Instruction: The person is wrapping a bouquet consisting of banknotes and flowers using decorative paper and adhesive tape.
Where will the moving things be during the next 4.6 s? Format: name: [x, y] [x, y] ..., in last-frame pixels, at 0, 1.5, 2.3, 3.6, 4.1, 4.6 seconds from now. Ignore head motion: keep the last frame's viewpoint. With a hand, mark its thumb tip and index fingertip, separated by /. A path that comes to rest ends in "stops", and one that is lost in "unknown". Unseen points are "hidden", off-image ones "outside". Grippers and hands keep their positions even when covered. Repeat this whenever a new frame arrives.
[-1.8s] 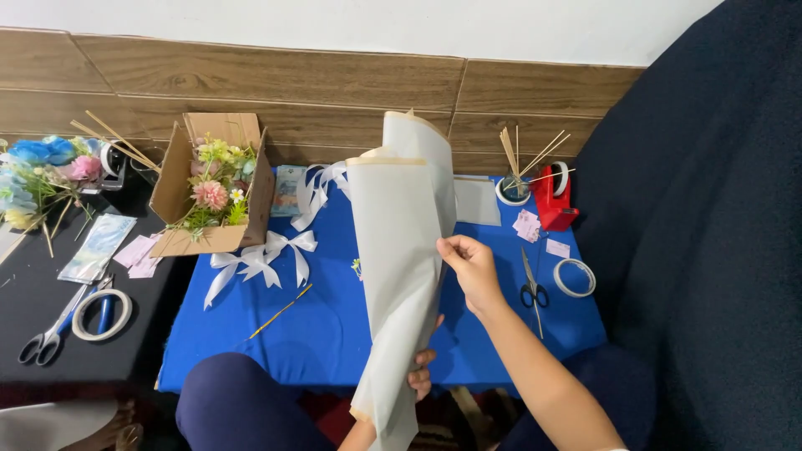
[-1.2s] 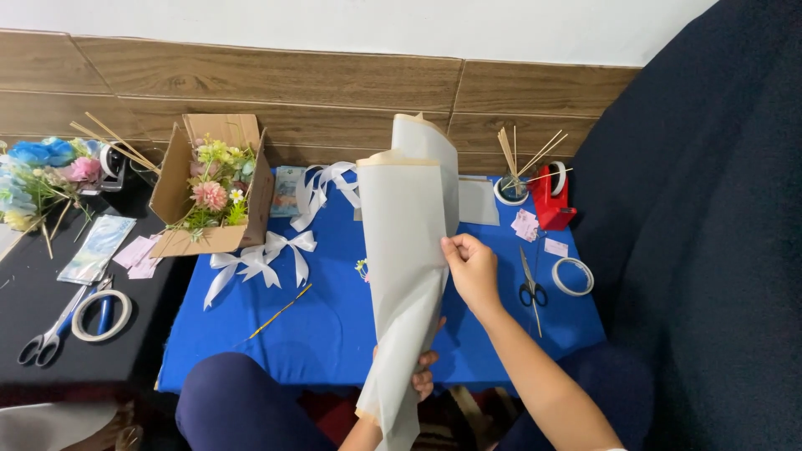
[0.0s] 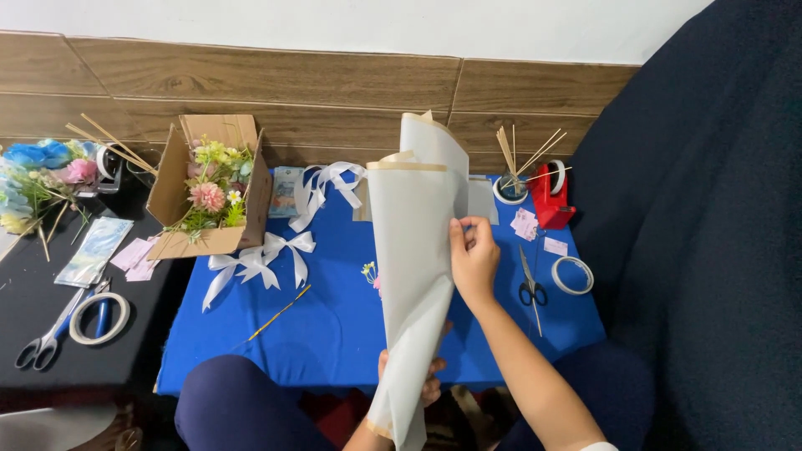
banknote and flower bouquet in gray paper: [412, 269] [429, 270] [410, 265] hidden hidden hidden
left hand: [393, 354]/[448, 327] [396, 364]/[435, 348] [384, 349]/[438, 324] unknown
right hand: [454, 223]/[460, 228] [473, 169]/[482, 179] [478, 214]/[475, 195] [565, 204]/[570, 209] [563, 215]/[566, 216] [563, 225]/[564, 231]

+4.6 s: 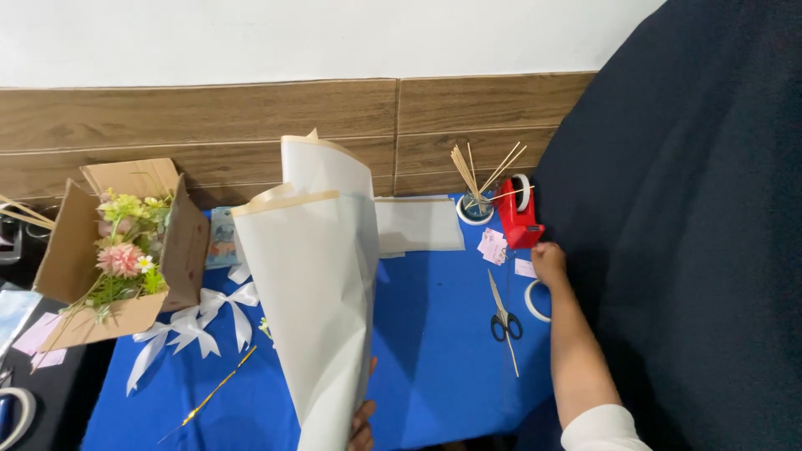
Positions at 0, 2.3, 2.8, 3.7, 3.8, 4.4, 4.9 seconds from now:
right hand: [535, 242]/[536, 248] [419, 263]/[444, 232] [471, 251]/[448, 245] [416, 351]/[416, 338] [415, 351]/[416, 338] [449, 327]/[432, 286] [445, 314]/[422, 292]

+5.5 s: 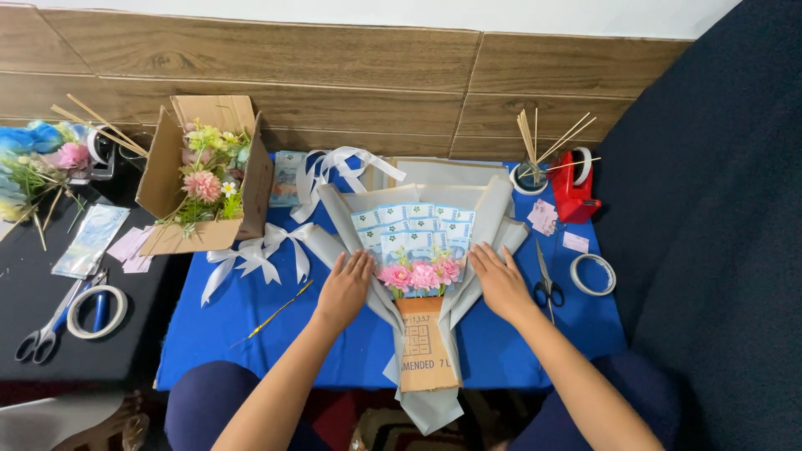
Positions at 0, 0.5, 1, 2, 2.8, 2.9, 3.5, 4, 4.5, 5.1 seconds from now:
left hand: [358, 284]/[372, 261] [355, 286]/[371, 260] [354, 291]/[374, 260] [428, 341]/[447, 326] [433, 344]/[445, 334] [436, 342]/[448, 331] [439, 341]/[450, 328] [446, 339]/[443, 328] [441, 339]/[448, 325] [441, 340]/[452, 325]
right hand: [490, 279]/[469, 254] [492, 283]/[471, 255] [490, 288]/[471, 256] [450, 345]/[447, 322] [457, 331]/[450, 321] [460, 329]/[454, 320] [593, 208]/[592, 199] [589, 191]/[591, 194] [592, 212]/[588, 210] [586, 209]/[584, 216]

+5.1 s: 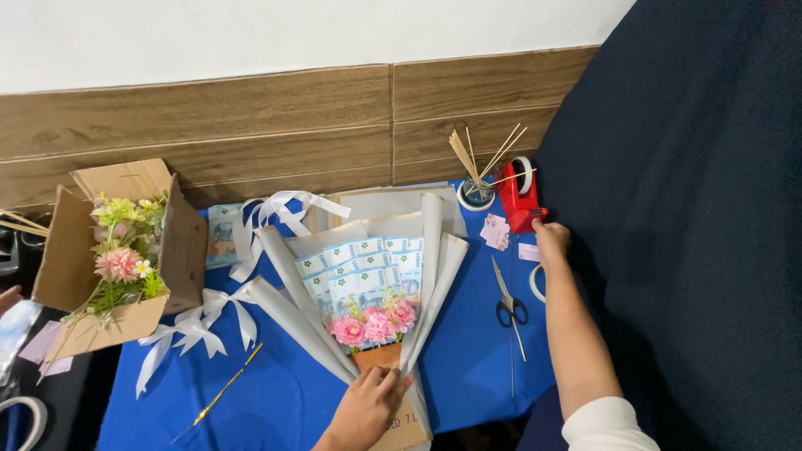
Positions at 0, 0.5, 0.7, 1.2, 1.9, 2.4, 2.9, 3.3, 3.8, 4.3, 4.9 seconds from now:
strip of clear tape: hidden hidden hidden [536, 215] [516, 239] [460, 346] [417, 387] [408, 385] [404, 390] stops
left hand: [403, 392]/[413, 373] [399, 392]/[412, 373] [399, 392]/[412, 374] [401, 392]/[411, 373] [400, 389]/[410, 374] [397, 393]/[399, 383] [396, 396]/[404, 380] [394, 396]/[402, 383] [392, 395]/[406, 380] stops
right hand: [535, 220]/[534, 227] [538, 224]/[538, 233] [541, 217]/[535, 233] [536, 218]/[536, 230] [519, 236]/[514, 237] [456, 366]/[456, 351] [432, 392]/[434, 379] [430, 395]/[424, 377] [423, 406]/[419, 385] [420, 411]/[417, 388] [414, 411]/[416, 384]

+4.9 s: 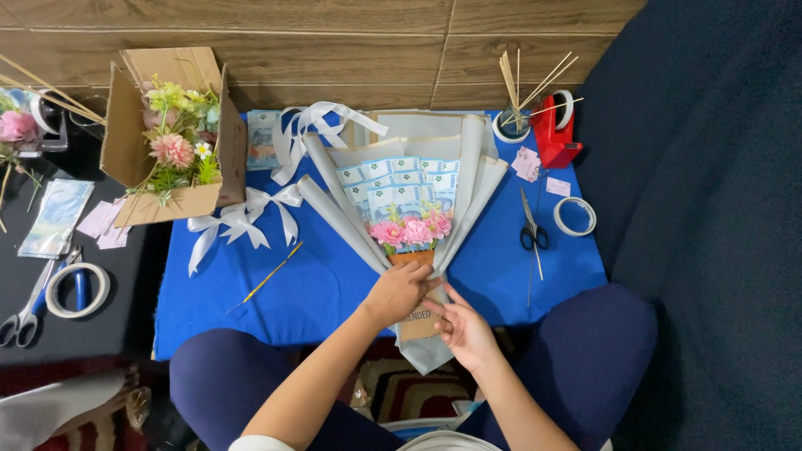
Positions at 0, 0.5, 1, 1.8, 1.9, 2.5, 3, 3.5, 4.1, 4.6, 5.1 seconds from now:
banknote and flower bouquet in gray paper: [410, 224] [409, 225] [409, 225] [409, 225] [409, 223] [410, 225] [411, 226] [413, 225] [427, 209] [454, 215] [450, 218]
left hand: [430, 296]/[441, 278] [428, 300]/[438, 282] [432, 292]/[428, 285] [435, 287]/[425, 280] [430, 291]/[424, 281] [423, 302]/[435, 287] [419, 306]/[391, 266] [431, 303]/[390, 277] [446, 305]/[392, 262] [452, 307]/[425, 262] [443, 306]/[433, 279]
right hand: [448, 302]/[447, 285] [447, 303]/[448, 285] [442, 304]/[446, 287] [449, 298]/[446, 281] [441, 300]/[444, 281] [437, 293]/[443, 283] [435, 289]/[451, 273] [430, 281]/[442, 272] [437, 283]/[454, 247] [451, 287]/[460, 253] [449, 285]/[451, 257]

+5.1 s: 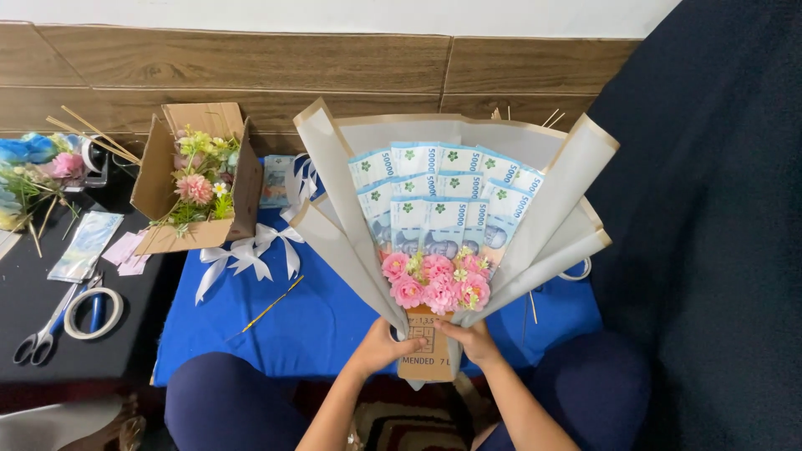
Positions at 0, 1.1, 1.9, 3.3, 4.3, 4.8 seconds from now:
banknote and flower bouquet in gray paper: [439, 257] [416, 260] [357, 254] [355, 247] [355, 231] [355, 233]
gray wrapping paper sheet: [431, 174] [431, 174] [431, 174] [431, 174] [479, 255] [455, 284]
left hand: [427, 341]/[420, 315] [418, 334]/[398, 300] [382, 312]/[348, 299] [363, 309]/[315, 299] [363, 290]/[322, 282] [363, 292]/[321, 284]
right hand: [438, 323]/[441, 296] [482, 265]/[481, 245] [436, 312]/[439, 296] [474, 214]/[472, 201] [463, 284]/[448, 264] [483, 210]/[485, 197]

